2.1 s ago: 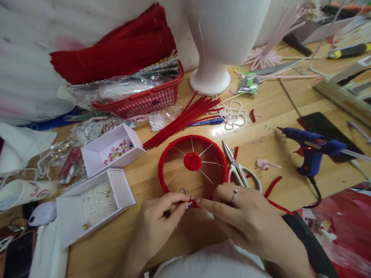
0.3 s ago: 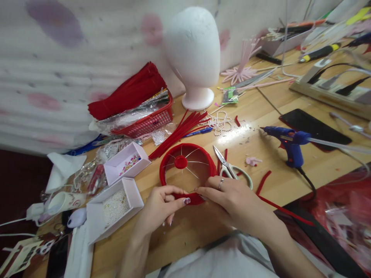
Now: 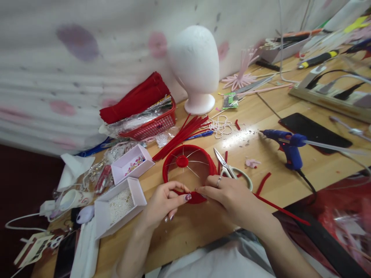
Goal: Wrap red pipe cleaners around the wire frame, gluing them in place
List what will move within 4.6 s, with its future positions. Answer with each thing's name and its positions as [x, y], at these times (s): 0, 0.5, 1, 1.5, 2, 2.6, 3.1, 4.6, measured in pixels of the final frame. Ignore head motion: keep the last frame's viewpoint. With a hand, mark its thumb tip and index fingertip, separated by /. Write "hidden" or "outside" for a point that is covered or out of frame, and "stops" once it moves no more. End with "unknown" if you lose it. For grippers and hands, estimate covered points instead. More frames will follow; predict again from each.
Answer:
long red pipe cleaner: [270, 204] [268, 200] [276, 214] [243, 188] [243, 188] [243, 188] [243, 188] hidden
left hand: [194, 194]/[189, 194] [188, 197]/[182, 191] [148, 183]/[144, 186] [138, 193]/[143, 214] [134, 206]/[145, 210] [134, 209]/[146, 204] [136, 210]/[148, 205] [149, 211]/[148, 223]
right hand: [208, 191]/[203, 197] [210, 192]/[201, 196] [210, 189]/[198, 187] [213, 195]/[205, 187] [154, 214]/[146, 206] [151, 201]/[147, 212] [161, 199]/[154, 207] unknown

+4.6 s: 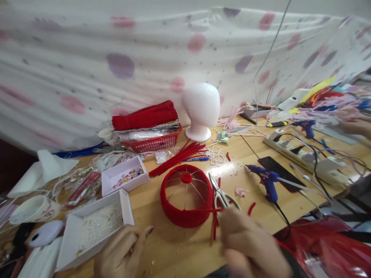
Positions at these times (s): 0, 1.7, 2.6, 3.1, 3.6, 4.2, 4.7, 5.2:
blue hot glue gun: [268, 180] [268, 180] [268, 188] [268, 195] [236, 232] [228, 230] [230, 230] [227, 230]
long red pipe cleaner: hidden [198, 211] [216, 249] stops
left hand: [147, 227]/[143, 243] [165, 238]/[173, 242] [176, 242]/[184, 222] [174, 243]/[186, 225] [176, 245]/[188, 227] [177, 242]/[189, 224] stops

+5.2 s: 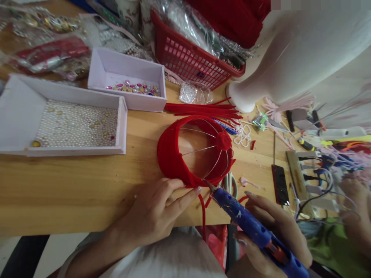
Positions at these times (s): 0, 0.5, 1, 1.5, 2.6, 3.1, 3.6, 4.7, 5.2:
red pipe-cleaner-wrapped wire frame: [195, 153] [196, 153] [197, 154] [197, 153] [196, 153] [196, 154] [199, 155] [230, 183] [202, 169]
blue hot glue gun: [258, 231] [258, 231] [286, 228] [268, 218] [272, 220] [270, 217] [302, 206] [275, 188] [275, 188]
long red pipe cleaner: [203, 215] [203, 215] [203, 215] [203, 215] [203, 215] [203, 215] [203, 215] [197, 193] [222, 183]
left hand: [176, 199]/[197, 189] [176, 199]/[197, 190] [174, 195]/[196, 188] [170, 194]/[198, 188] [171, 194]/[193, 188] [171, 193]/[195, 188] [170, 194]/[199, 189] [213, 180]/[241, 172] [228, 166]/[224, 161]
right hand: [235, 225]/[246, 198] [234, 222]/[244, 197] [263, 222]/[283, 196] [245, 213]/[264, 195] [247, 214]/[268, 199] [246, 212]/[266, 197] [291, 197]/[289, 188] [209, 214]/[200, 195] [248, 208]/[220, 188]

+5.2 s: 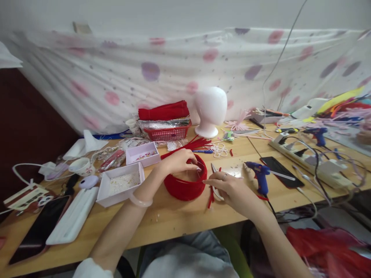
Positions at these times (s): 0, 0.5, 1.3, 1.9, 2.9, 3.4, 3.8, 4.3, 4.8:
long red pipe cleaner: [206, 182] [202, 185] [202, 185] [200, 187] stops
left hand: [198, 169]/[198, 168] [189, 172]/[205, 174] [169, 185]/[177, 174] [168, 187]/[177, 178] [170, 199]/[169, 177] [169, 199]/[170, 176] [168, 200]/[173, 178] [168, 201]/[173, 178] [169, 200]/[168, 178]
right hand: [224, 188]/[201, 183] [217, 188]/[197, 188] [213, 184]/[195, 187] [212, 185]/[197, 189] [210, 186]/[197, 188] [210, 184]/[197, 187] stops

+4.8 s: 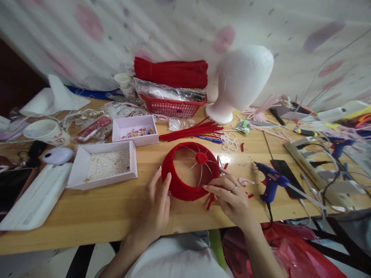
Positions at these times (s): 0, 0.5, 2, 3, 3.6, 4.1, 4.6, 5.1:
red pipe-cleaner-wrapped wire frame: [191, 171] [191, 170] [188, 164] [178, 167] stops
blue hot glue gun: [272, 180] [272, 180] [272, 180] [272, 180] [274, 179] [242, 218] [218, 212] [216, 210]
long red pipe cleaner: [204, 188] [203, 187] [200, 186] [192, 206] [192, 208] [192, 206] [190, 205] [189, 205]
left hand: [164, 194]/[167, 174] [170, 196]/[173, 170] [159, 178]/[165, 153] [174, 193]/[180, 183] [181, 202]/[173, 183] [182, 202]/[173, 186] stops
right hand: [218, 188]/[202, 188] [218, 188]/[203, 187] [209, 192]/[199, 186] [204, 198]/[199, 196] [258, 171]/[263, 177] [228, 228]/[226, 218] [208, 214]/[214, 216] [207, 213]/[214, 217]

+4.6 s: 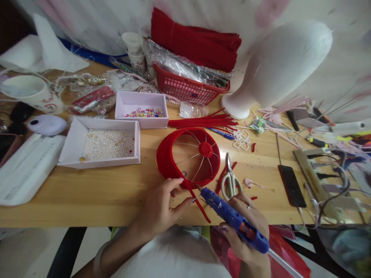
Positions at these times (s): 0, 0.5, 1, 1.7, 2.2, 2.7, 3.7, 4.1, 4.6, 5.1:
red pipe-cleaner-wrapped wire frame: [188, 159] [188, 159] [187, 158] [187, 158] [187, 158] [188, 158] [188, 158] [188, 158] [190, 159] [201, 167]
blue hot glue gun: [234, 219] [231, 216] [231, 216] [250, 223] [303, 191] [286, 191] stops
long red pipe cleaner: [198, 204] [198, 204] [197, 204] [197, 203] [196, 203] [197, 203] [200, 185] [200, 184] [200, 183] [202, 192]
left hand: [190, 198]/[182, 179] [191, 199]/[183, 180] [191, 198]/[184, 180] [189, 196]/[182, 180] [183, 196]/[175, 178] [182, 196]/[178, 179] [179, 189]/[186, 171] [177, 187]/[186, 170] [179, 187]/[186, 169] [183, 191]/[189, 178]
right hand: [220, 218]/[225, 220] [217, 216]/[225, 221] [220, 215]/[224, 217] [228, 216]/[230, 209] [289, 183]/[278, 188] [327, 247]/[325, 249] [225, 192]/[205, 184] [226, 184]/[204, 181] [218, 180]/[204, 179] [218, 194]/[207, 190]

